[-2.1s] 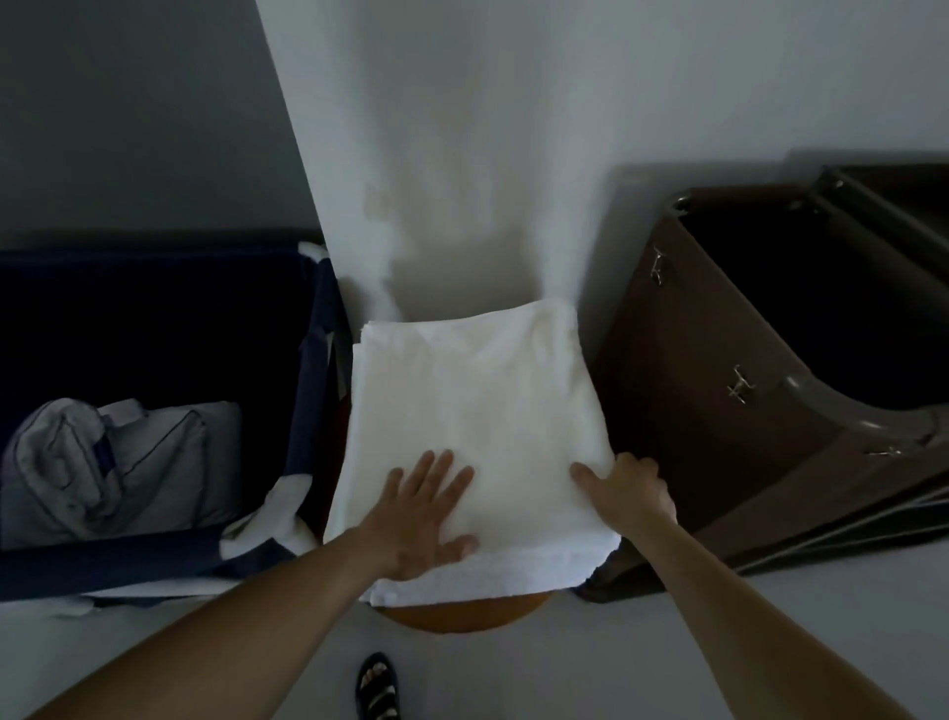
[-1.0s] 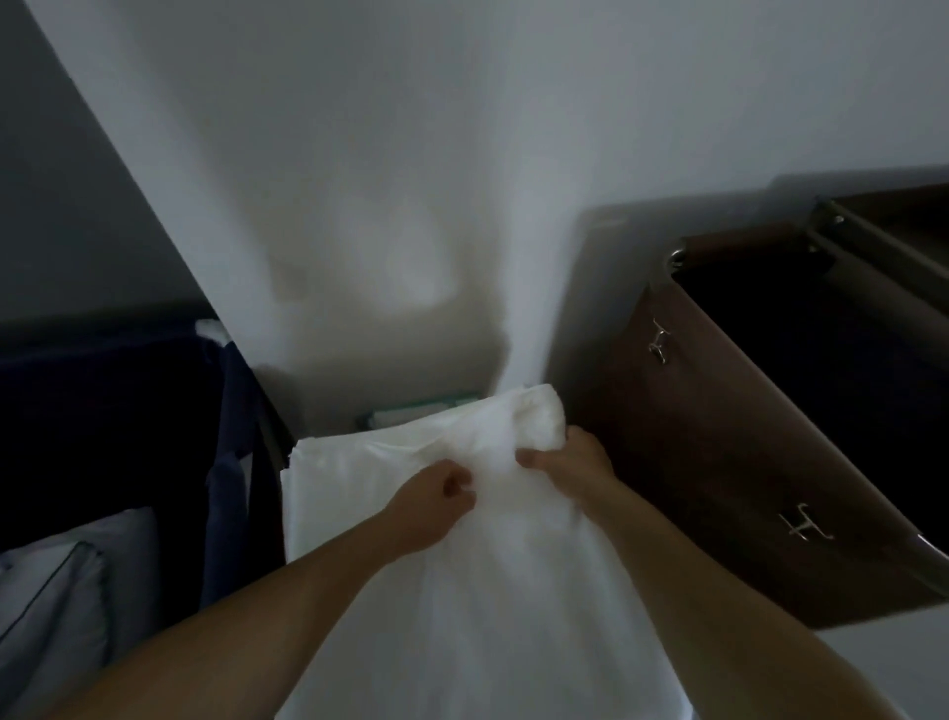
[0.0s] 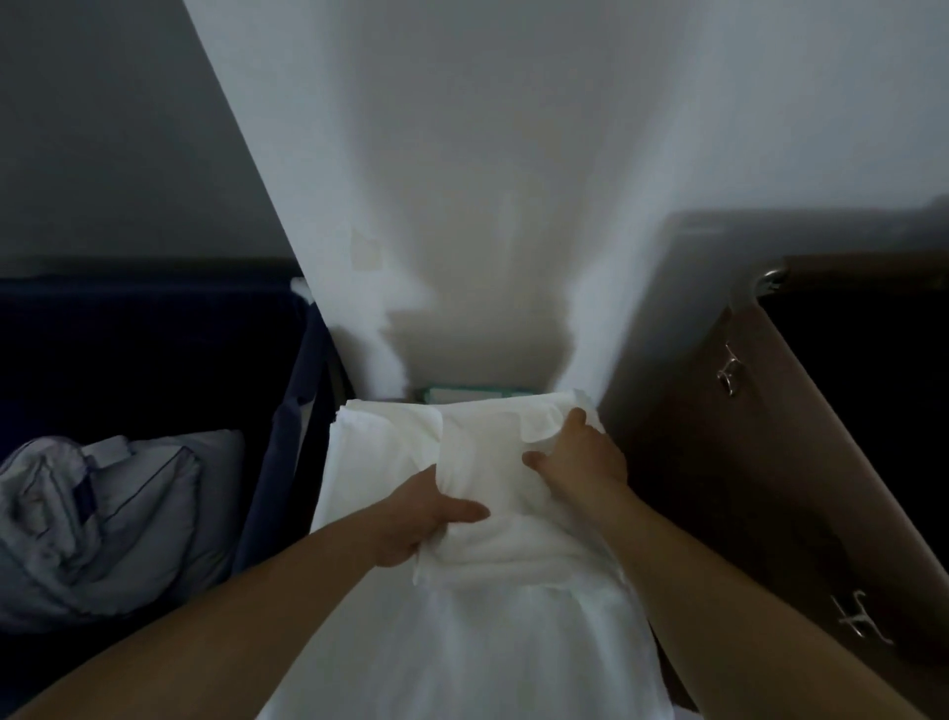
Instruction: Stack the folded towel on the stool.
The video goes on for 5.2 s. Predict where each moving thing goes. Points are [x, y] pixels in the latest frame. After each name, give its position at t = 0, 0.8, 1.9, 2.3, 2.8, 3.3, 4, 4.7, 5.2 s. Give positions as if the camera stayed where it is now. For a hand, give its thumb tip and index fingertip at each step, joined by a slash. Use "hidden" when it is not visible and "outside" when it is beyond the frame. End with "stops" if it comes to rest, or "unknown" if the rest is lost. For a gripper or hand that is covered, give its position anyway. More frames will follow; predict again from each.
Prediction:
folded white towel: [467, 579] [469, 556] [463, 565] [455, 591] [456, 601] [453, 602] [452, 354] [468, 544] [476, 548]
left hand: [493, 517]/[487, 480] [519, 426]/[514, 441] [377, 561]/[352, 502] [317, 663]/[286, 644] [288, 694]/[282, 703] [322, 674]/[304, 665] [219, 353]/[227, 326] [316, 623]/[318, 624] [341, 654]/[299, 619]
right hand: [529, 449]/[569, 417] [585, 397]/[597, 371] [560, 572]/[592, 513] [605, 694]/[649, 686] outside [588, 660]/[592, 654] [667, 314]/[674, 299] [620, 598]/[625, 570] [617, 639]/[655, 600]

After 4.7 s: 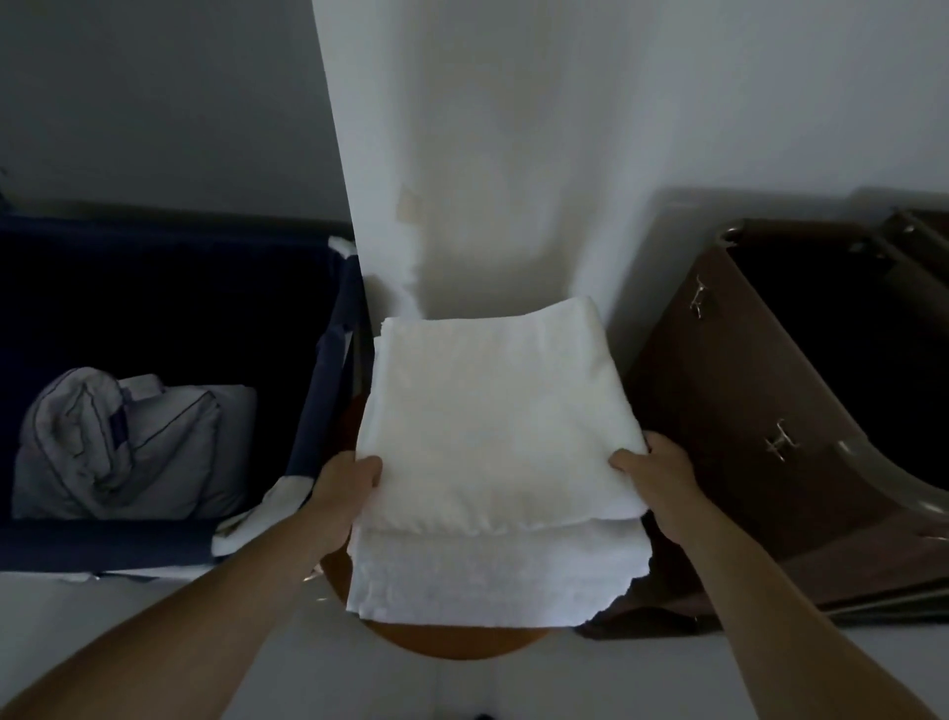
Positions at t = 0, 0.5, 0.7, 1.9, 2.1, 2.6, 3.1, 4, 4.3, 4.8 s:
folded white towel: [497, 419] [500, 430] [501, 430] [505, 437] [498, 423] [501, 429] [499, 415] [506, 415] [507, 394] [499, 494]
thick stack of white towels: [501, 557] [501, 557] [501, 557] [504, 535] [503, 517] [501, 509] [499, 489] [507, 479] [509, 467] [501, 530]
left hand: [374, 475]/[374, 477] [390, 506]/[350, 488] [409, 499]/[373, 519] [406, 518]/[398, 528] [400, 498]/[382, 510] [380, 520]/[369, 558] [383, 503]/[382, 533] [396, 492]/[402, 498] [399, 467]/[407, 465] [381, 582]/[387, 575]
right hand: [613, 458]/[617, 444] [609, 495]/[638, 473] [598, 499]/[632, 513] [601, 516]/[605, 530] [600, 473]/[611, 496] [602, 503]/[605, 518] [600, 475]/[600, 497] [607, 495]/[598, 494] [605, 459]/[604, 456] [625, 601]/[612, 578]

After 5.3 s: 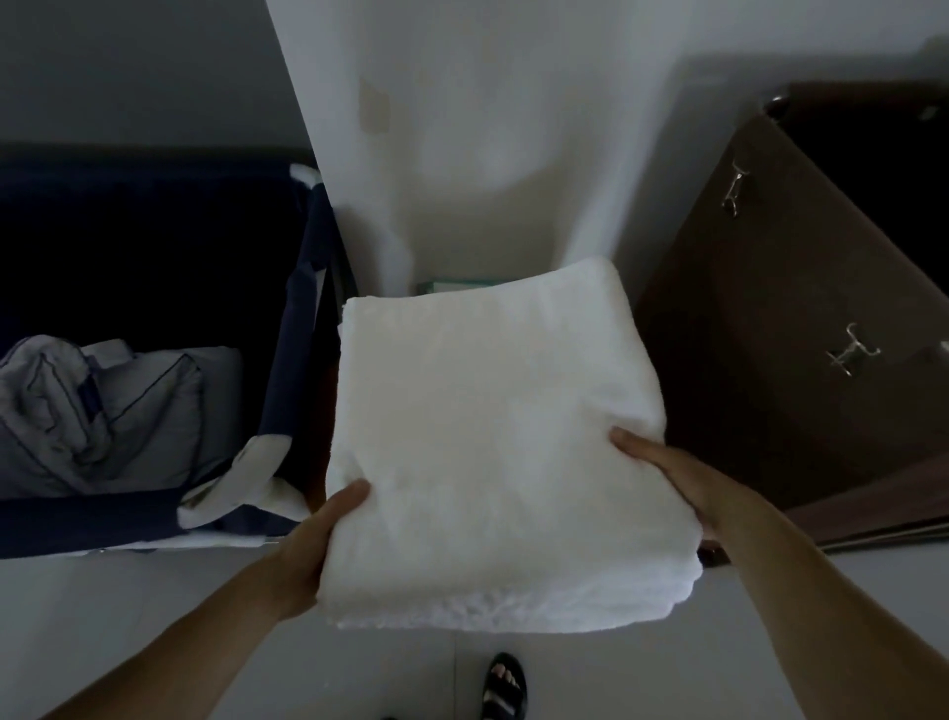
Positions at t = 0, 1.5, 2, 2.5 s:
folded white towel: [501, 438] [513, 476] [506, 468] [503, 493]
thick stack of white towels: [504, 468] [516, 498] [509, 489] [506, 511]
left hand: [371, 490]/[392, 505] [374, 544]/[387, 532] [371, 490]/[390, 503] [375, 514]/[388, 521]
right hand: [612, 445]/[606, 462] [640, 531]/[634, 543] [635, 495]/[597, 509] [623, 523]/[591, 540]

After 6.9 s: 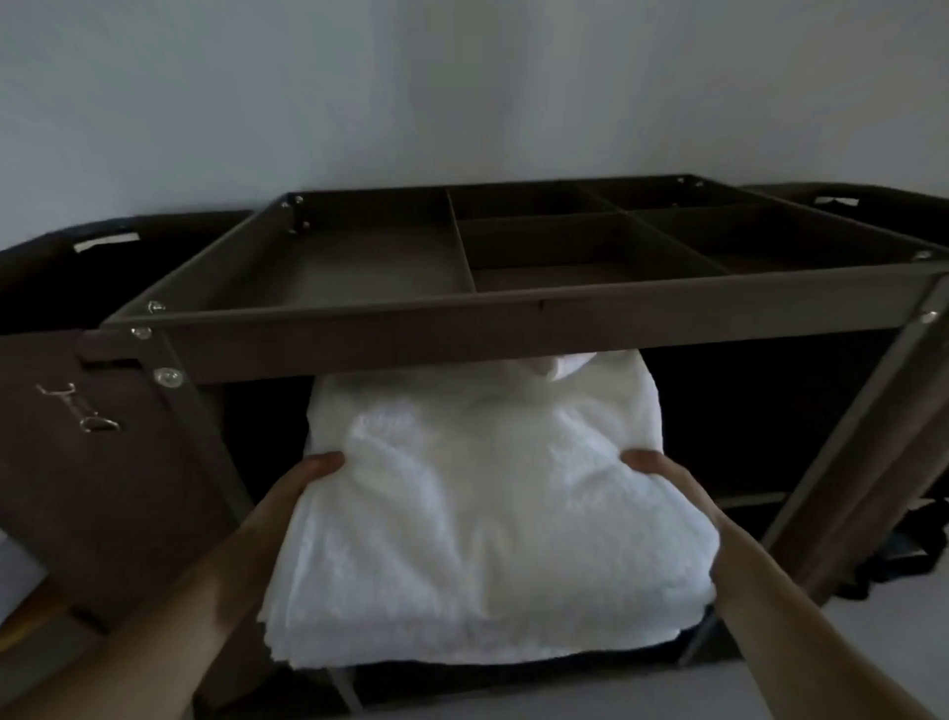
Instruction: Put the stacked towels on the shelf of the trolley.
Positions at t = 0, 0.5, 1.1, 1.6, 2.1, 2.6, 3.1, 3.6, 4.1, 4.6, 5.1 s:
folded white towel: hidden hidden [476, 429] [468, 427] [454, 384] [415, 373] [416, 372] [415, 370] [417, 370] [408, 376] [404, 374]
thick stack of white towels: hidden hidden [478, 480] [474, 465] [459, 440] [420, 419] [421, 420] [420, 416] [420, 419] [413, 427] [410, 422]

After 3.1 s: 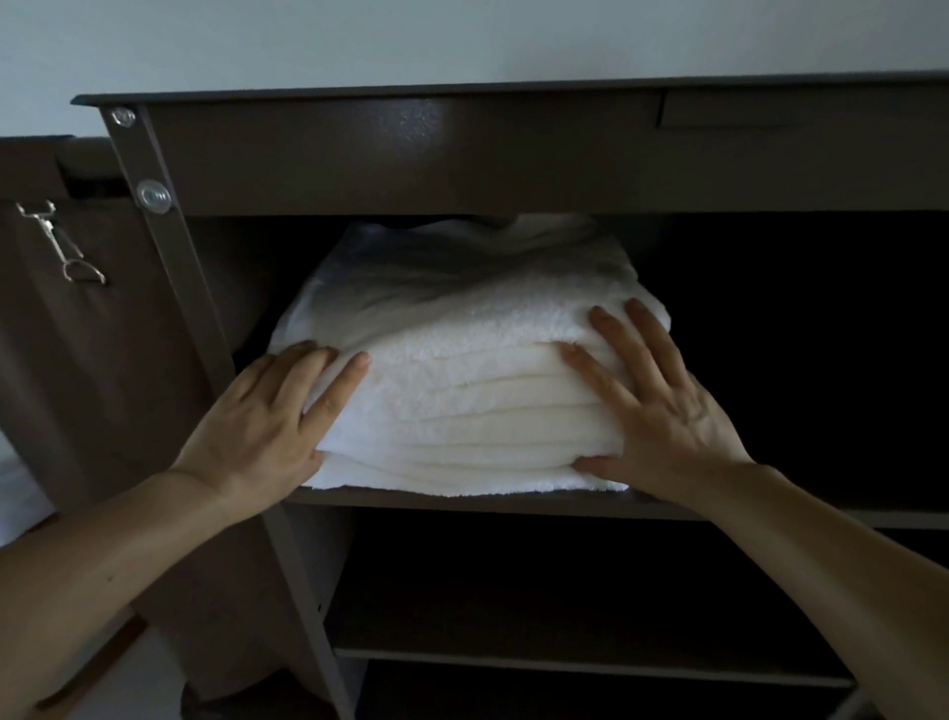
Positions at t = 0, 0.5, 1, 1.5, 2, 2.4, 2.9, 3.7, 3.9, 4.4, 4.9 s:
folded white towel: [472, 290] [471, 286] [473, 286] [461, 287] [457, 290] [437, 340] stops
thick stack of white towels: [472, 364] [471, 360] [470, 360] [460, 365] [455, 363] [438, 384] stops
left hand: [302, 455]/[347, 344] [310, 458]/[350, 349] [351, 457]/[357, 332] [369, 445]/[369, 311] [381, 437]/[418, 320] [390, 438]/[406, 310] [53, 489]/[73, 273] unknown
right hand: [582, 473]/[571, 334] [573, 463]/[578, 327] [558, 409]/[601, 305] [548, 471]/[595, 312] [571, 468]/[581, 326] [560, 453]/[603, 298] [259, 518]/[383, 288] unknown

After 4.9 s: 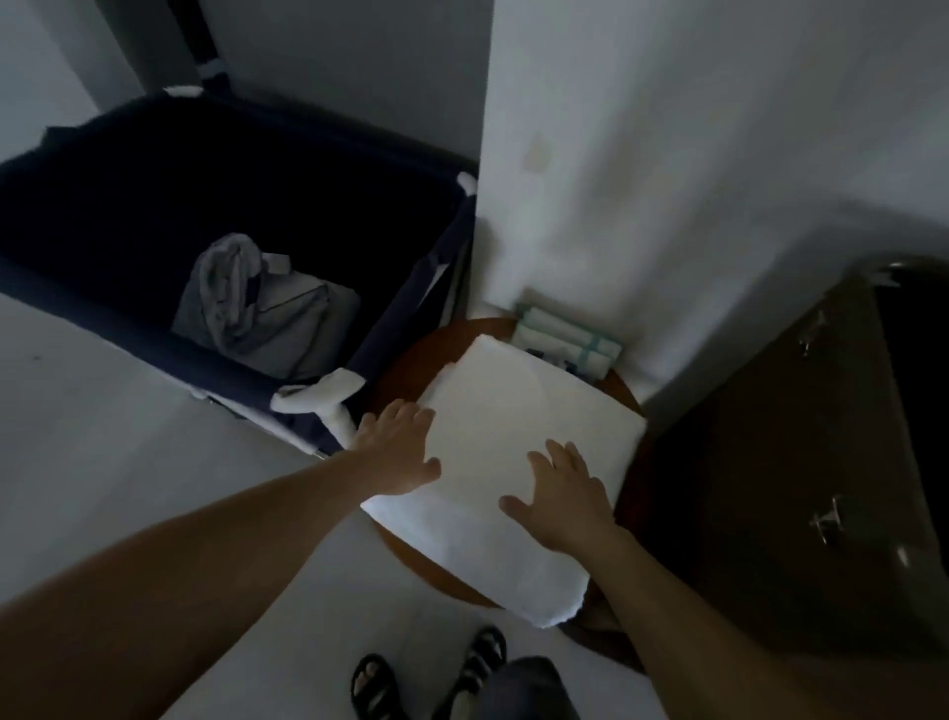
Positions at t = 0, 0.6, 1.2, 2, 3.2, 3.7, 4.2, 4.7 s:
stack of folded white towels: [507, 468] [507, 468] [508, 466] [507, 476] outside outside hidden outside
left hand: [442, 460]/[430, 404] [473, 420]/[446, 381] [469, 409]/[449, 405] [467, 424]/[448, 432] outside outside outside outside
right hand: [501, 491]/[533, 447] [560, 465]/[612, 447] [575, 467]/[576, 484] [576, 483]/[577, 488] outside unknown

